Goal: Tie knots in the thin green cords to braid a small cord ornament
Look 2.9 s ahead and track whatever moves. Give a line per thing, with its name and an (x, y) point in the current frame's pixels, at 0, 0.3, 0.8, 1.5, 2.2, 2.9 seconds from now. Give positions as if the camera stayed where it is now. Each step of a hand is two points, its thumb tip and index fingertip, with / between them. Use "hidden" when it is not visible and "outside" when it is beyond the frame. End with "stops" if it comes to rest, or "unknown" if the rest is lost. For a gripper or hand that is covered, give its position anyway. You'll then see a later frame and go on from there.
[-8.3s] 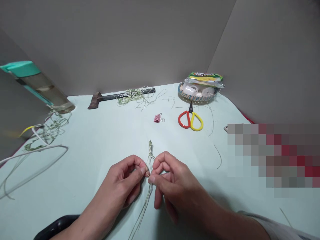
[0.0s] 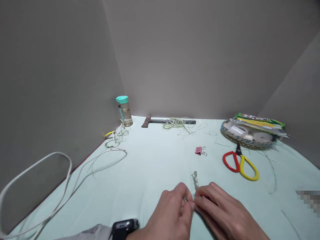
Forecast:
left hand: (191, 201)/(191, 208) (193, 193)/(194, 204) (197, 195)/(192, 207) (195, 196)/(193, 214) (199, 205)/(200, 224) (200, 197)/(193, 218)
right hand: (199, 203)/(191, 207) (200, 198)/(196, 203) (206, 195)/(199, 198) (206, 198)/(202, 201) (206, 191)/(207, 201) (202, 194)/(200, 207)

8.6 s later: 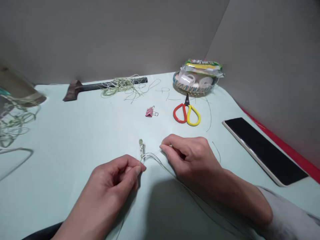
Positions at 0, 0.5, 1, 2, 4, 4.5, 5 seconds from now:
braided green cord ornament: (142, 151) (137, 163) (131, 167) (122, 161) (140, 146) (141, 147) (141, 152)
left hand: (146, 165)/(138, 187) (140, 173)/(138, 189) (141, 184)/(137, 205) (132, 178)/(129, 201) unknown
right hand: (165, 147)/(165, 156) (164, 197)/(169, 216) (146, 189)/(143, 195) (137, 176)/(139, 182) (161, 161)/(165, 172) (169, 150)/(172, 160) (166, 149)/(168, 157)

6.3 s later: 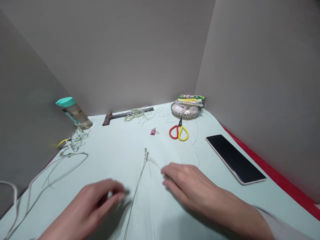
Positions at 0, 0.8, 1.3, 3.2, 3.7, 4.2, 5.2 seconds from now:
left hand: (130, 185)/(130, 190) (150, 162)/(147, 161) (148, 159)/(147, 163) (150, 158)/(145, 163) (149, 157)/(146, 163) (150, 159)/(146, 164) (153, 156)/(149, 164)
right hand: (170, 184)/(170, 187) (159, 166)/(158, 170) (159, 166)/(158, 170) unknown

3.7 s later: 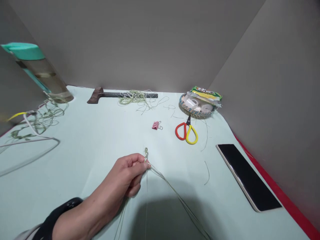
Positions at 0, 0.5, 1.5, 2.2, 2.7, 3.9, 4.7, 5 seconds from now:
braided green cord ornament: (146, 158) (147, 157) (153, 156) stops
left hand: (153, 163)/(147, 171) (152, 164)/(146, 172) (158, 162)/(151, 172) (159, 163)/(151, 174) (155, 163)/(151, 171) (158, 163)/(150, 171) stops

